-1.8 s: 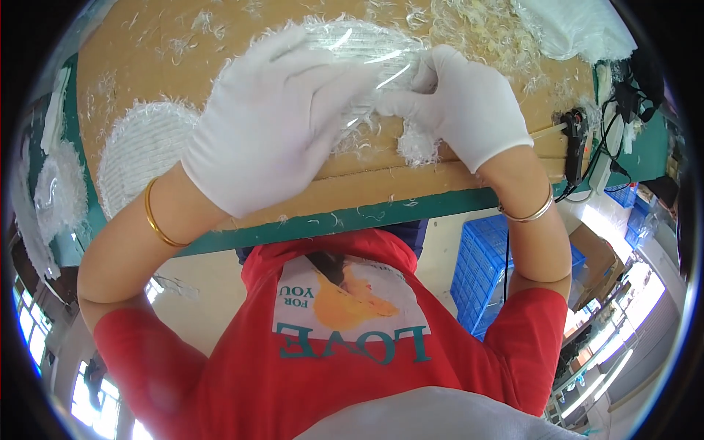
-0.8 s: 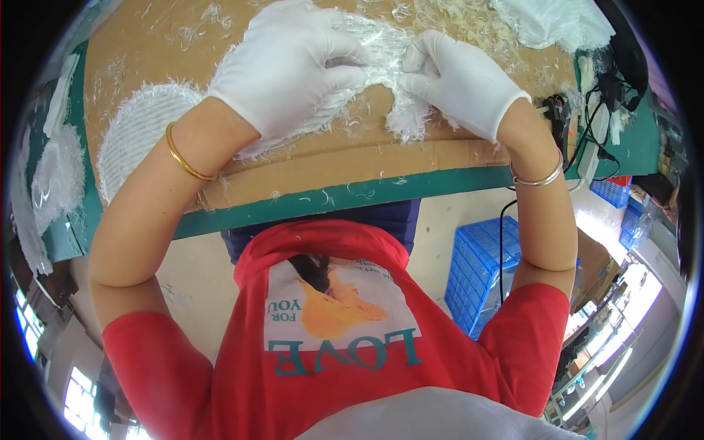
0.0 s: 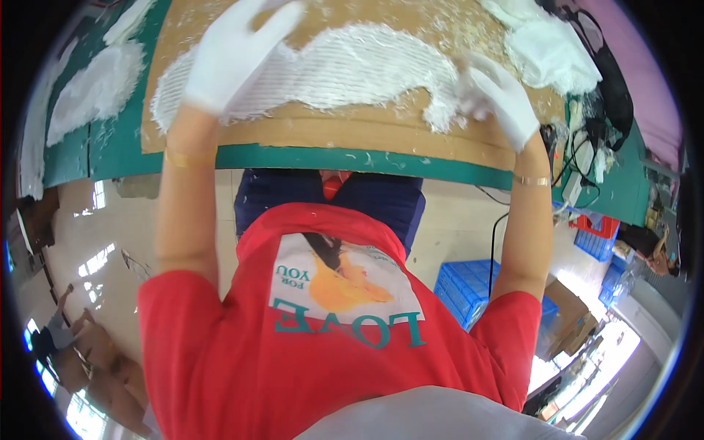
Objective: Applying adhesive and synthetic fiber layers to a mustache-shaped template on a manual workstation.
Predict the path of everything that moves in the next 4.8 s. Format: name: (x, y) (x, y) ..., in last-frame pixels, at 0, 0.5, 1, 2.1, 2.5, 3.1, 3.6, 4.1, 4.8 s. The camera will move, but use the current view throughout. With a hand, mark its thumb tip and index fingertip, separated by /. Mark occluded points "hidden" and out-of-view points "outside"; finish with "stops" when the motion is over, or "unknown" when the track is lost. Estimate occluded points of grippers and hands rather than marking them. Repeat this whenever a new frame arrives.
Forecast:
white furry mustache piece with clear plastic template: (308, 75) (284, 66) (259, 14) (343, 71) (333, 80) (337, 94) (344, 77) (356, 82) (361, 87)
left hand: (287, 14)/outside (134, 172)/(103, 159) (155, 166)/(117, 146) (217, 64)/(193, 34) (211, 105)/(183, 68) (273, 149)/(276, 116) (294, 141)/(302, 105) (301, 137)/(314, 105) (301, 114)/(312, 82)
right hand: (468, 73)/(457, 60) (245, 49)/outside outside (399, 46)/(409, 6) (251, 72)/(266, 77) (281, 67)/(278, 63) (292, 39)/(299, 20) (284, 38)/(301, 35) (513, 47)/(522, 33)

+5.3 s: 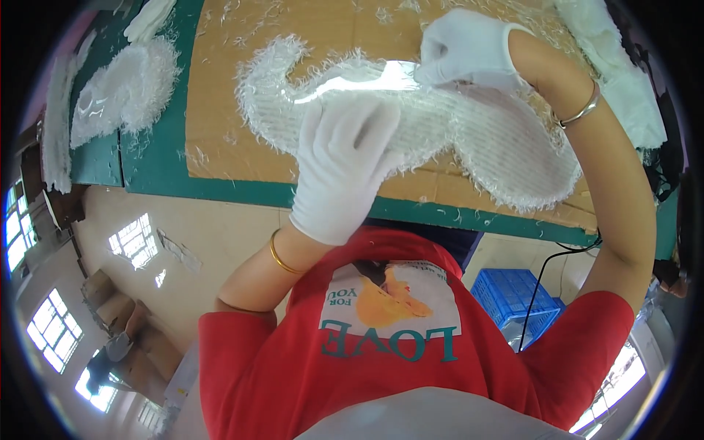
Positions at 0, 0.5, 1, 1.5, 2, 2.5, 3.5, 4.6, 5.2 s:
white furry mustache piece with clear plastic template: (440, 115) (446, 115) (442, 113) (438, 116) (441, 114) (413, 110) (397, 112) stops
black hot glue gun: hidden hidden (607, 189) (604, 182) (611, 228) (576, 209) (498, 161) (498, 164) (514, 174)
left hand: (389, 152)/(389, 110) (394, 158)/(401, 125) (383, 154)/(390, 119) (252, 170)/(214, 108) (465, 222)/(500, 188) (442, 236)/(475, 183) (417, 208)/(412, 144) (419, 207)/(411, 146) (418, 208)/(424, 144)
right hand: (423, 78)/(439, 74) (434, 60)/(455, 58) (600, 196)/(616, 200) (602, 186)/(610, 182) (614, 222)/(603, 194) (568, 204)/(569, 189) (462, 172)/(478, 160) (467, 171)/(483, 154) (481, 174)/(492, 159)

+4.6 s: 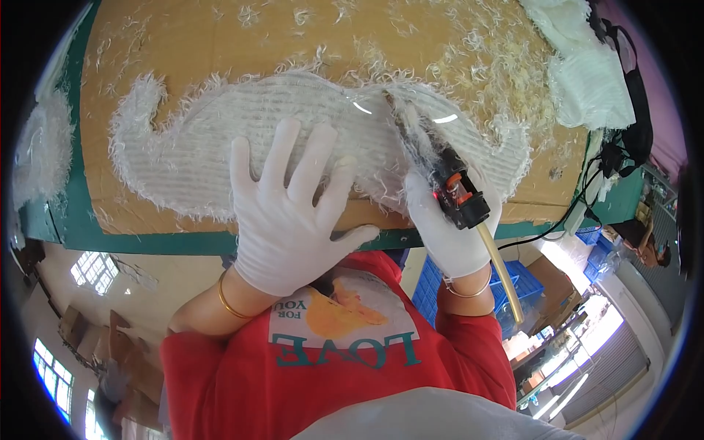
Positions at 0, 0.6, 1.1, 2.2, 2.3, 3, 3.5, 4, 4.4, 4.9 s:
white furry mustache piece with clear plastic template: (330, 123) (325, 124) (326, 122) (329, 130) (330, 129) (334, 127) (345, 130) (340, 127) (334, 126) (341, 129)
black hot glue gun: (442, 170) (463, 176) (477, 189) (493, 220) (490, 215) (488, 219) (512, 229) (519, 201) (521, 198) (518, 207)
left hand: (354, 228)/(338, 166) (353, 229)/(353, 163) (372, 234)/(379, 168) (398, 243)/(422, 177) (397, 243)/(423, 177) (402, 244)/(420, 175) (415, 251)/(437, 188) stops
right hand: (404, 189)/(423, 169) (422, 187)/(435, 168) (438, 197)/(451, 181) (459, 223)/(482, 205) (455, 222)/(478, 202) (463, 224)/(474, 204) (478, 222)/(495, 218) (486, 198)/(497, 198) (489, 199)/(499, 193) (488, 210)/(497, 187)

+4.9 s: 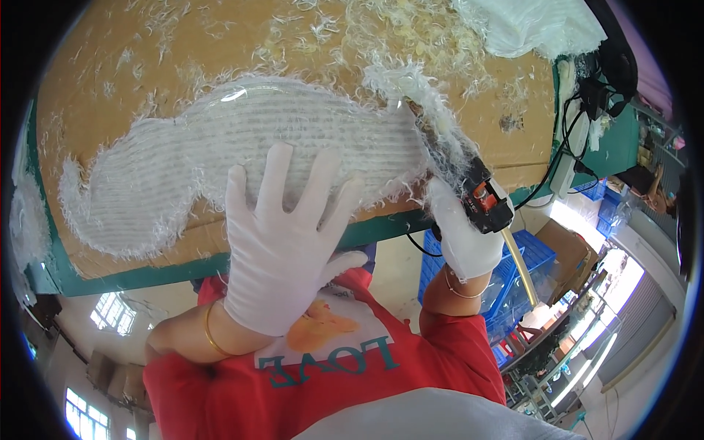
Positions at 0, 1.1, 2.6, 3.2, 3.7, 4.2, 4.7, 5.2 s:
white furry mustache piece with clear plastic template: (215, 148) (198, 152) (215, 147) (219, 153) (211, 152) (205, 155) (217, 147) (215, 155)
black hot glue gun: (469, 178) (540, 113) (541, 126) stops
left hand: (347, 256)/(344, 186) (337, 172)/(310, 123) (416, 133)/outside (440, 187)/(426, 82) (400, 156)/(430, 69) (348, 124)/(356, 68) (382, 114)/(375, 85) (370, 186)/(370, 163)
right hand: (429, 191)/(438, 160) (538, 142)/(568, 136) (386, 166)/(402, 121) (386, 158)/(401, 116) (388, 167)/(404, 129) stops

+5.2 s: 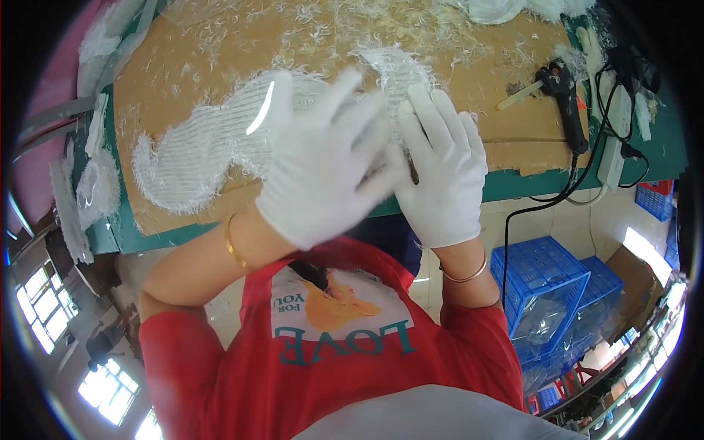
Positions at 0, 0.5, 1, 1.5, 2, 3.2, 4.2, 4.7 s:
white furry mustache piece with clear plastic template: (244, 130) (235, 134) (225, 133) (241, 139) stops
left hand: (378, 161)/(375, 138) (389, 157)/(377, 87) (326, 140)/(359, 96) (320, 101)/(331, 45) (306, 160)/(322, 124) (248, 124)/(218, 61) (261, 149)/(250, 92) (276, 130)/(294, 84)
right hand: (399, 148)/(405, 107) (402, 148)/(406, 108) (406, 146)/(407, 107) (379, 164)/(358, 127) (374, 153)/(355, 118) (336, 159)/(318, 126) (339, 156)/(322, 125) (337, 149)/(323, 118)

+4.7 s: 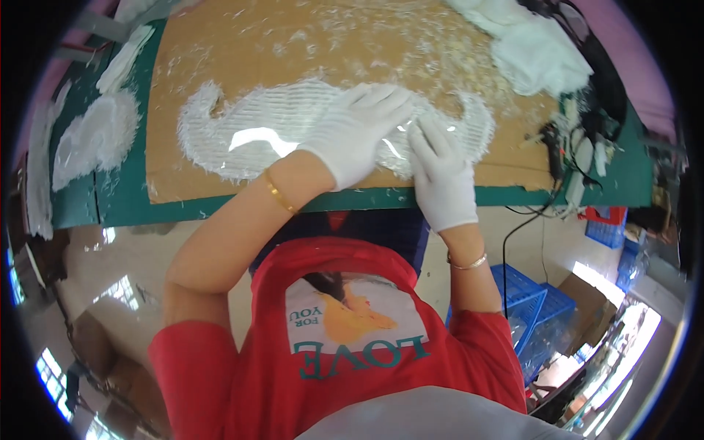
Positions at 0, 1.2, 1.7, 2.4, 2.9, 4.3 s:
white furry mustache piece with clear plastic template: (330, 119) (333, 120) (315, 125) (317, 122) (322, 122) (330, 122)
black hot glue gun: (551, 143) (569, 162) (334, 153) (321, 163) (323, 163) (324, 157)
left hand: (380, 123)/(414, 95) (264, 182)/(251, 145) (273, 201)/(256, 161) (269, 199)/(255, 170) (267, 197)/(254, 171) (261, 191)/(252, 172)
right hand: (419, 153)/(414, 127) (542, 153)/(542, 145) (311, 178)/(310, 153) (297, 179)/(297, 155) (299, 176)/(305, 159) (302, 171)/(312, 156)

